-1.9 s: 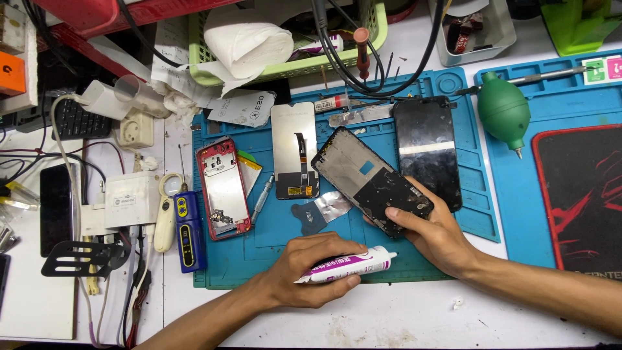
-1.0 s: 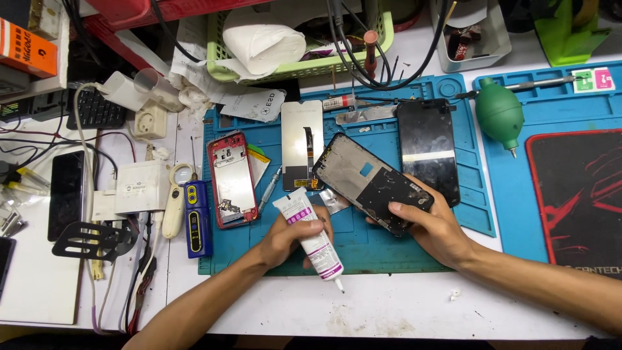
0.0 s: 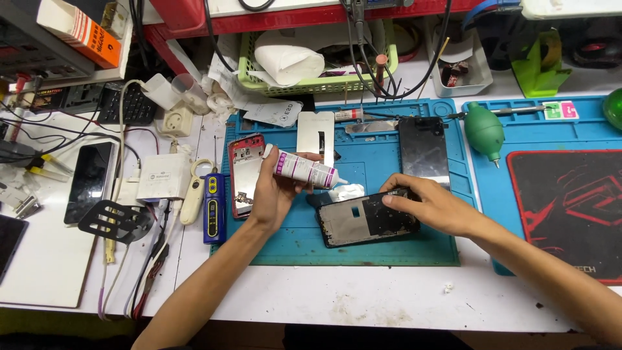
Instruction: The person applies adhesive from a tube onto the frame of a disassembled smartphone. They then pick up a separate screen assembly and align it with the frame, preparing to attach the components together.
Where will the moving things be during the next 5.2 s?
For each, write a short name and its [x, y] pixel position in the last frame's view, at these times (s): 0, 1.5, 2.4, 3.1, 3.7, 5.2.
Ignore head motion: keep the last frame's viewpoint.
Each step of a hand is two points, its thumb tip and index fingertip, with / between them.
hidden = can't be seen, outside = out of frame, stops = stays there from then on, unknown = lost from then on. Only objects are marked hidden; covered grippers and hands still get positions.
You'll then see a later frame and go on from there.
white and purple adhesive tube: [303, 169] [410, 185] [403, 195] [401, 194] [399, 193] [395, 195]
left hand: [272, 148]/[312, 154] [342, 154]/[343, 152] [367, 152]/[377, 150] [364, 153]/[379, 149] [363, 151]/[380, 147] [365, 150]/[375, 154]
right hand: [384, 199]/[382, 202] [405, 145]/[393, 133] [392, 189]/[379, 162] [390, 189]/[378, 164] [391, 190]/[379, 162] [385, 192]/[370, 168]

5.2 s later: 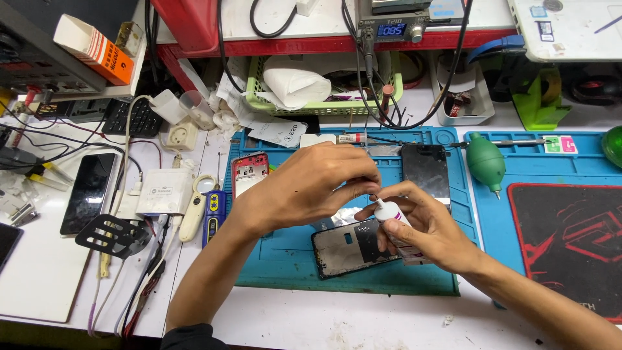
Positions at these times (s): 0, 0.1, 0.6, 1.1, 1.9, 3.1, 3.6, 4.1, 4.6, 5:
white and purple adhesive tube: [398, 227] [399, 227] [399, 227] [399, 226] [397, 223] [387, 205] [297, 145] [285, 136] [276, 139] [276, 139]
black and grey phone frame: [357, 247] [357, 247] [357, 247] [357, 247] [357, 247] [357, 247] [357, 247] [357, 247] [363, 244] [359, 222]
small black tube cap: [371, 191] [374, 191] [379, 198] [379, 203] hidden hidden hidden hidden hidden hidden
left hand: [371, 184]/[381, 188] [372, 188]/[382, 190] [370, 204]/[392, 202] [378, 192]/[373, 193] [379, 197]/[374, 204] [353, 185]/[355, 189] [304, 159]/[285, 148] [285, 150]/[268, 127] [358, 275]/[347, 226] [353, 261]/[341, 212]
right hand: [388, 224]/[374, 199] [388, 224]/[375, 199] [388, 226]/[378, 193] [388, 225]/[380, 188] [379, 224]/[375, 182] [386, 221]/[382, 216] [394, 243]/[386, 185] [408, 279]/[382, 217] [416, 274]/[377, 211] [446, 176]/[451, 134]

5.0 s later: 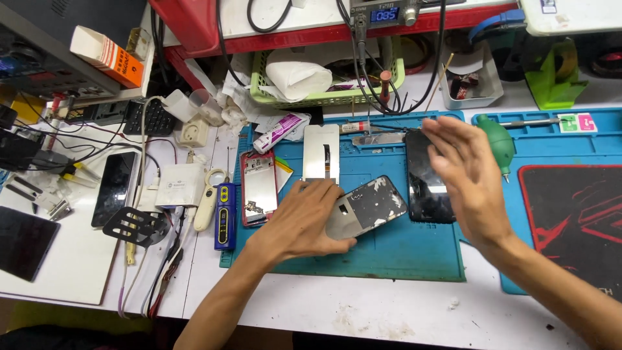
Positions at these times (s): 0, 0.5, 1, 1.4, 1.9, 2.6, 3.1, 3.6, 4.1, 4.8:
black and grey phone frame: [362, 209] [377, 196] [370, 204] [374, 218] [384, 223] [386, 216] [381, 215] [380, 216] [381, 210] [386, 187]
silver-backed screen assembly with flex cable: [321, 158] [321, 158] [321, 158] [323, 162] [326, 163] [320, 167] [319, 166] [311, 152] [308, 158] [333, 175]
left hand: [352, 245]/[341, 199] [379, 230]/[354, 194] [316, 159]/[323, 185] [324, 169]/[304, 152] [323, 169]/[302, 146] [301, 156]/[309, 152] [288, 145]/[320, 144] [272, 141]/[309, 127] [280, 149]/[325, 140] [338, 187]/[334, 145]
right hand: [436, 158]/[443, 117] [395, 247]/[385, 184] [403, 243]/[383, 180] [398, 245]/[377, 184] [401, 221]/[369, 206] [407, 188]/[357, 200] [401, 185]/[349, 206] [400, 189]/[353, 204] [408, 180]/[354, 201] [413, 170]/[393, 143]

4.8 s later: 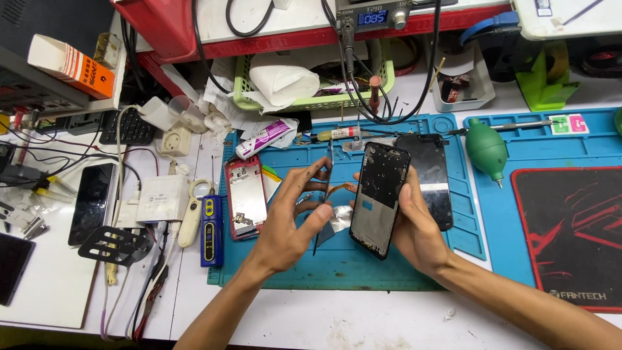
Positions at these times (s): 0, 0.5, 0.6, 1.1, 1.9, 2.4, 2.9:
black and grey phone frame: [379, 199] [381, 198] [382, 199] [385, 197] [369, 222] [369, 225] [369, 228]
silver-backed screen assembly with flex cable: [324, 194] [345, 201] [348, 203] [354, 209] [354, 219] stops
left hand: [329, 207]/[323, 159] [355, 226]/[341, 174] [357, 227]/[344, 176] [361, 234]/[345, 182] [369, 240]/[346, 185] [372, 241]/[347, 187] [370, 236]/[352, 188]
right hand: [408, 186]/[385, 154] [407, 190]/[390, 156] [404, 191]/[389, 156] [404, 192]/[391, 156] [373, 220]/[371, 173] [373, 224]/[371, 176] [372, 228]/[371, 179]

